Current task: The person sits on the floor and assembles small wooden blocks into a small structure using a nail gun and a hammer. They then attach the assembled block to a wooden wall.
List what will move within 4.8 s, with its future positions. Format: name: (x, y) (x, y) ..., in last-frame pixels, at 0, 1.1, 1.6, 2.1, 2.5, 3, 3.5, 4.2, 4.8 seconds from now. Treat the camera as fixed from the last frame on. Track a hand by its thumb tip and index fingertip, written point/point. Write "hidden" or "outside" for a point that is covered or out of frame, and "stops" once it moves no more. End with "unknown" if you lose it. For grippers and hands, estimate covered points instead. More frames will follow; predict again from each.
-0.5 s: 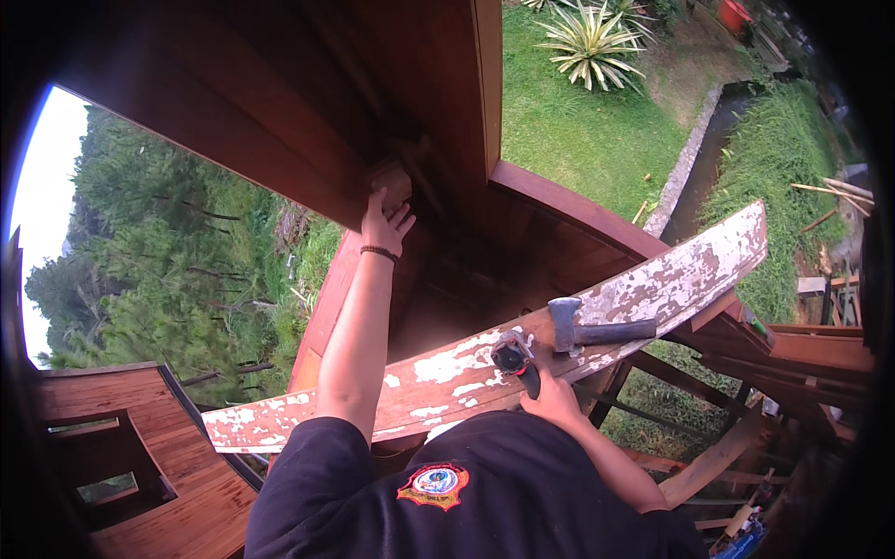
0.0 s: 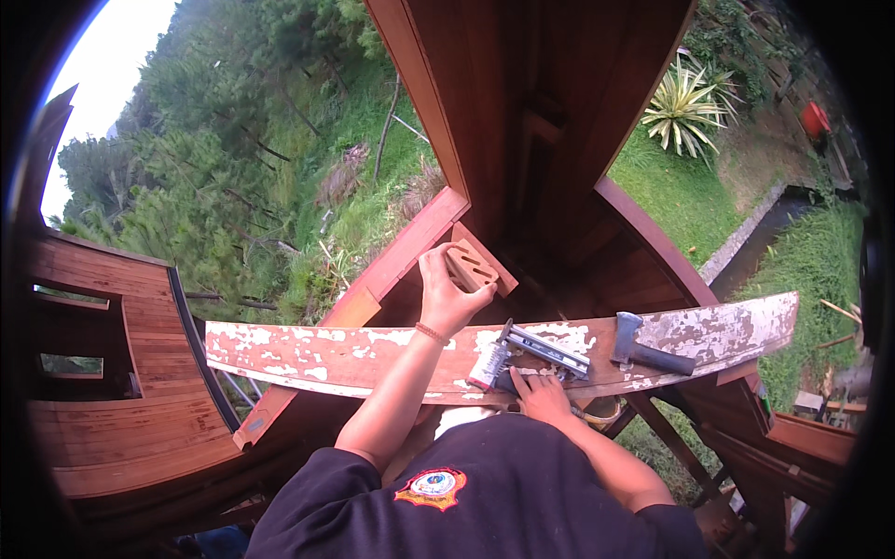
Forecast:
small wooden block assembly: (475, 264) (598, 319) (621, 341) (616, 357) (617, 357) (615, 355) (618, 353) (621, 352) (638, 358)
hatchet with dark handle: (642, 351) (638, 356) (681, 377) (669, 374) (663, 370) (701, 381) (660, 365) (670, 360) (684, 353)
silver pneumatic nail gun: (520, 361) (555, 366) stops
left hand: (489, 287)/(452, 246) (598, 321)/(579, 290) (619, 357)/(617, 323) (607, 368)/(615, 341) (612, 370)/(617, 341) (610, 367)/(615, 339) (610, 367)/(615, 340) (607, 381)/(616, 356) (634, 366)/(632, 334)
right hand: (519, 399)/(512, 367) (633, 378)/(641, 357) (657, 393)/(661, 387) (649, 391)/(655, 386) (645, 389)/(648, 387) (671, 392)/(680, 381) (643, 388)/(646, 381) (644, 366)/(643, 370) (651, 373)/(660, 349)

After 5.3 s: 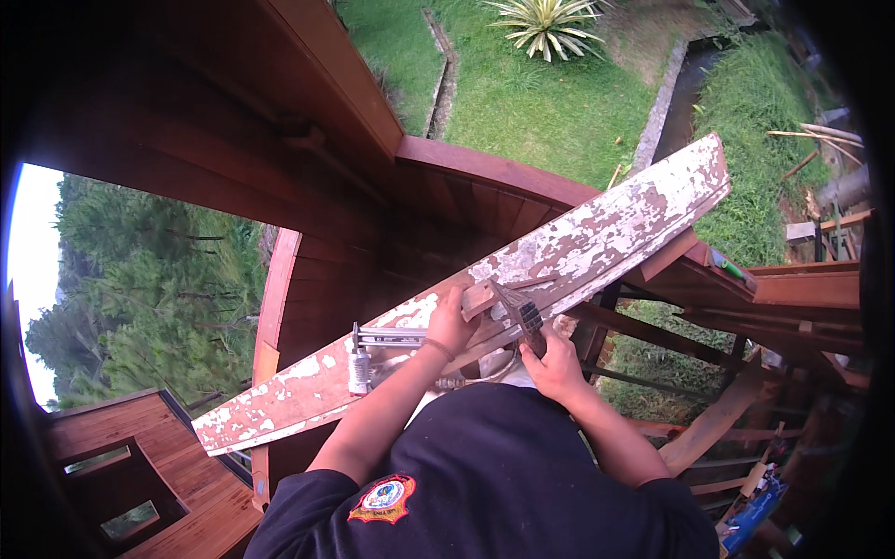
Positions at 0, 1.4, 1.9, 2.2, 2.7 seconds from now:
small wooden block assembly: (478, 300) (475, 313) (468, 314) (471, 322) (481, 320)
hatchet with dark handle: (529, 319) (520, 293) (532, 303) (518, 312) (511, 309)
left hand: (480, 312)/(467, 288) (461, 313)/(441, 273) (473, 334)/(460, 307) (475, 337)/(465, 313) (478, 334)/(469, 312)
right hand: (523, 345)/(533, 336) (506, 327)/(514, 305) (525, 325)/(533, 314) (514, 328)/(523, 322) (519, 332)/(527, 322)

